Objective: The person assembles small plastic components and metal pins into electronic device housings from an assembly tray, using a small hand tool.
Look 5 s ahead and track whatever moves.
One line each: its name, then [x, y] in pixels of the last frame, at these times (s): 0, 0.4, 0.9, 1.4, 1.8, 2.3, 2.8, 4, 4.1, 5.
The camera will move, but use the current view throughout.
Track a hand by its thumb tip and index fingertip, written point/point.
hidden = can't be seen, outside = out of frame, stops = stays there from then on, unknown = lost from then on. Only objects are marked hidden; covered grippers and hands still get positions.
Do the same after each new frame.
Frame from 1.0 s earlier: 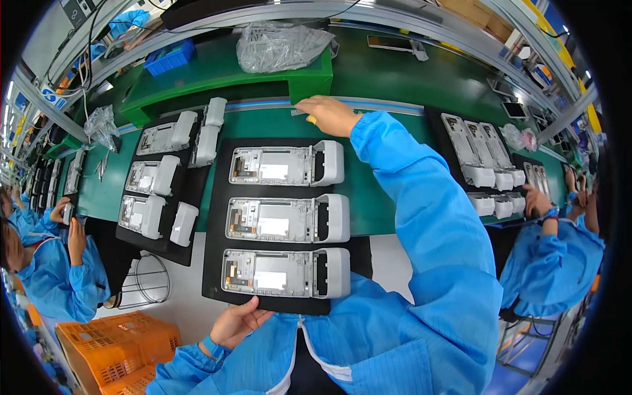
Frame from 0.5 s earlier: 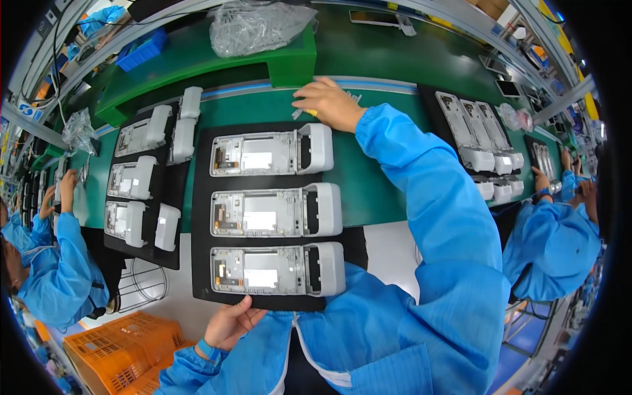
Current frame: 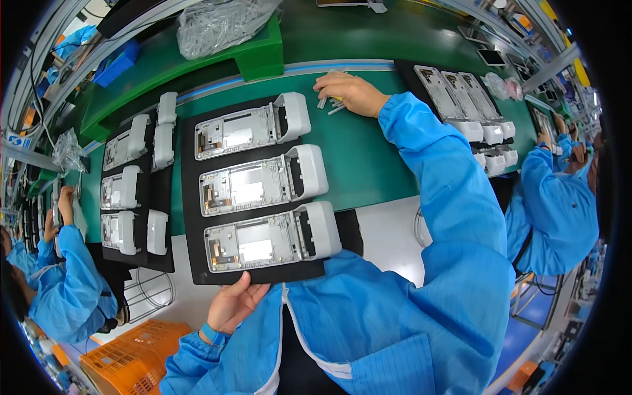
black foam tray: [252, 190] [254, 175] [247, 170] stops
light gray device housing: [252, 129] [257, 115] stops
light gray device housing: [263, 183] [267, 169] stops
thin gray plastic strip: hidden hidden [310, 102] [296, 114] [332, 94] hidden hidden hidden hidden hidden
thin gray plastic strip: hidden hidden hidden hidden hidden hidden hidden [341, 79] [342, 76] [336, 106]
left hand: [244, 273]/[257, 264] [245, 254]/[259, 248] [212, 248]/[218, 230] [277, 132]/[274, 125] [265, 132]/[262, 89] [264, 132]/[263, 79] [265, 134]/[264, 78] [258, 122]/[258, 86] [257, 120]/[257, 85] [281, 177]/[273, 122]
right hand: [335, 98]/[325, 95] [345, 91]/[334, 87] [325, 108]/[316, 107] [295, 116]/[293, 107] [331, 87]/[330, 86] [305, 99]/[302, 101] [283, 106]/[285, 104] [355, 70]/[347, 68] [356, 68]/[348, 65] [343, 94]/[341, 91]

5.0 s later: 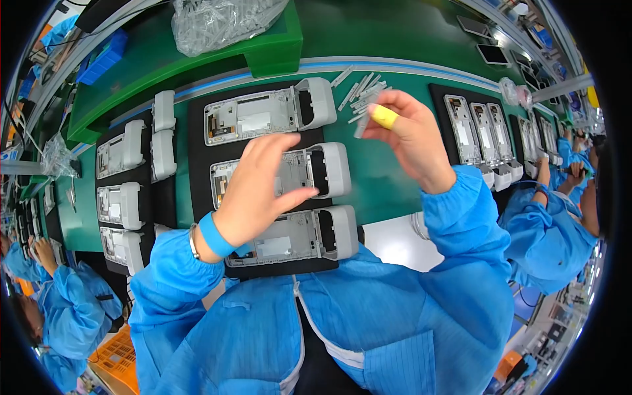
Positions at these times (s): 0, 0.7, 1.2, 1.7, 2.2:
thin gray plastic strip: [364, 119] [318, 176] hidden hidden hidden
thin gray plastic strip: [365, 114] [365, 114] [365, 114] [357, 119] [342, 134]
left hand: [303, 194]/[296, 137] [288, 200]/[291, 134] [288, 201]/[293, 136] [286, 197]/[296, 140] [289, 183]/[284, 147]
right hand: [374, 109]/[371, 104] [321, 162]/[312, 154] [310, 170]/[310, 154] [372, 122]/[367, 116] [360, 143]/[359, 137]

